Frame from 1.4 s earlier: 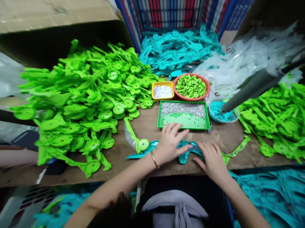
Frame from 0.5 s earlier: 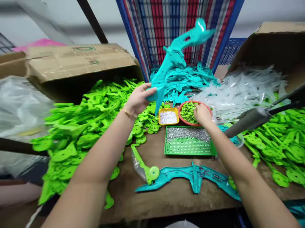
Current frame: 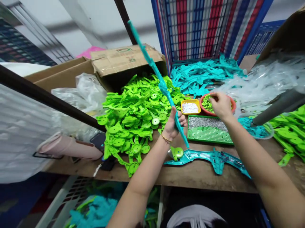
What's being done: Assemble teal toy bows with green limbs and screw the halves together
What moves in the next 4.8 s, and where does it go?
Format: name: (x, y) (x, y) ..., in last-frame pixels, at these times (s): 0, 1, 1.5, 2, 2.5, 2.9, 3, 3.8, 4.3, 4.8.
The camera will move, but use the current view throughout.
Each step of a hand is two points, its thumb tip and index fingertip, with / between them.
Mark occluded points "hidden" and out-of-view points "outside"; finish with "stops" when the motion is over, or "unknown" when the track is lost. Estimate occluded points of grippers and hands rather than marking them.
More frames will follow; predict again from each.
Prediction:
teal bow cover half: (163, 85) (164, 95) (167, 102) (175, 175) (213, 201) (216, 207) (215, 209) (200, 189) (175, 144) (217, 148)
small green plastic insert: hidden (184, 138) (211, 143) (242, 226) hidden hidden hidden hidden hidden hidden
small green plastic insert: hidden hidden hidden hidden (184, 155) (180, 171) (181, 173) (142, 173) hidden hidden
left hand: (175, 104)/(179, 116) (182, 116)/(183, 124) (179, 119)/(178, 113) (104, 158)/(127, 153) (158, 157)/(169, 159) (162, 160)/(173, 162) (162, 161)/(174, 163) (125, 159)/(143, 153) (195, 161)/(189, 150) (169, 159)/(166, 155)
right hand: (209, 102)/(207, 100) (187, 140)/(184, 138) (201, 132)/(196, 136) (211, 106)/(212, 103) (185, 155)/(185, 151) (180, 174)/(180, 169) (179, 178)/(180, 174) (226, 207)/(210, 196) (198, 181)/(190, 161) (249, 166)/(246, 144)

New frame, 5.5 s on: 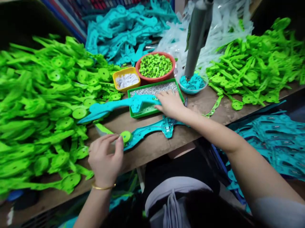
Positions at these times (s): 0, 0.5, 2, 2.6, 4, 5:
green limb cover with round hub: hidden hidden hidden hidden (284, 16) (248, 25)
left hand: (121, 142)/(120, 140) (145, 130)/(148, 127) (211, 136)/(199, 119) (209, 136)/(212, 123) stops
right hand: (156, 108)/(155, 99) (202, 59)/(207, 55) (214, 112)/(218, 120) (211, 112)/(220, 124) (286, 23)/(290, 15) (267, 18)/(261, 15)

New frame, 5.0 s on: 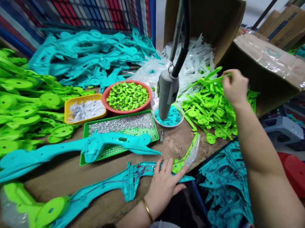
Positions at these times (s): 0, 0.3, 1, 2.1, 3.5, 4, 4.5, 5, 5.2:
green limb cover with round hub: (213, 79) (236, 109) (176, 148) (185, 179) (198, 188) (207, 179) (199, 144) (189, 135) (189, 135)
left hand: (185, 186)/(188, 167) (188, 182)/(188, 166) (168, 159)/(166, 155) (173, 174)/(174, 167) (195, 193)/(201, 199) (192, 218)/(188, 200) (184, 194)/(177, 170) (192, 189)/(182, 164) (192, 189)/(182, 164)
right hand: (226, 79)/(222, 75) (263, 101)/(260, 95) (199, 138)/(197, 134) (183, 168)/(177, 163) (197, 217)/(189, 190) (208, 192)/(203, 168) (193, 152)/(192, 139) (188, 165)/(187, 163) (189, 169)/(186, 163)

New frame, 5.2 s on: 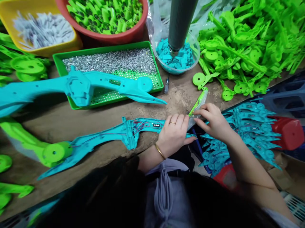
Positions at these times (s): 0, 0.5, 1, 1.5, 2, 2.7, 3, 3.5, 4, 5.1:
translucent plastic blade: (198, 109) (198, 111) (212, 115) (220, 93) stops
right hand: (195, 120)/(193, 115) (202, 94)/(206, 89) (226, 89)/(226, 84) (193, 118)/(193, 114) (196, 117)/(194, 114) (193, 118)/(190, 115) (195, 122)/(191, 115) (194, 116)/(193, 114) (193, 115)/(194, 112) (191, 113)/(193, 117)

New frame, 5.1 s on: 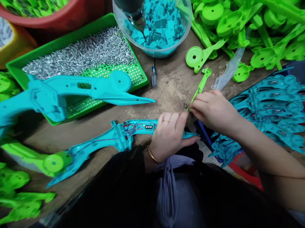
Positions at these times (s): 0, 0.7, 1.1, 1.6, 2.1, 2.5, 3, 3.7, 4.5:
translucent plastic blade: (229, 70) (229, 70) (229, 70) (229, 70) (229, 70) (229, 70) (229, 70) (233, 70) (198, 106)
left hand: (200, 138)/(186, 113) (200, 141)/(187, 117) (201, 140)/(186, 117) (199, 139)/(187, 112) (200, 138)/(186, 112) (199, 138)/(186, 112) (201, 140)/(186, 114) (196, 140)/(190, 114) (183, 140)/(174, 118)
right hand: (190, 108)/(193, 112) (194, 112)/(191, 110) (195, 113)/(191, 110) (193, 112)/(190, 109) (191, 112)/(191, 111) (189, 112)/(191, 111) (189, 110)/(191, 112) (219, 92)/(208, 87) (195, 129)/(186, 125)

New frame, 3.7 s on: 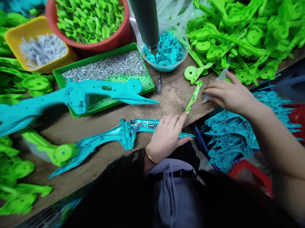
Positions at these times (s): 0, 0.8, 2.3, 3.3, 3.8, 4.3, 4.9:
translucent plastic blade: (217, 82) (193, 106) (193, 107) (189, 106) stops
green limb cover with round hub: hidden hidden hidden hidden (218, 9) (227, 46) (200, 110)
left hand: (191, 138)/(186, 115) (179, 138)/(173, 117) (178, 135)/(183, 124) (179, 135)/(183, 123) (180, 138)/(183, 123) (182, 137)/(183, 123) (181, 129)/(179, 113)
right hand: (210, 99)/(201, 95) (190, 128)/(182, 124) (200, 91)/(202, 82) (186, 84)/(188, 67) (222, 32)/(219, 37) (238, 39)/(237, 16) (183, 130)/(182, 109)

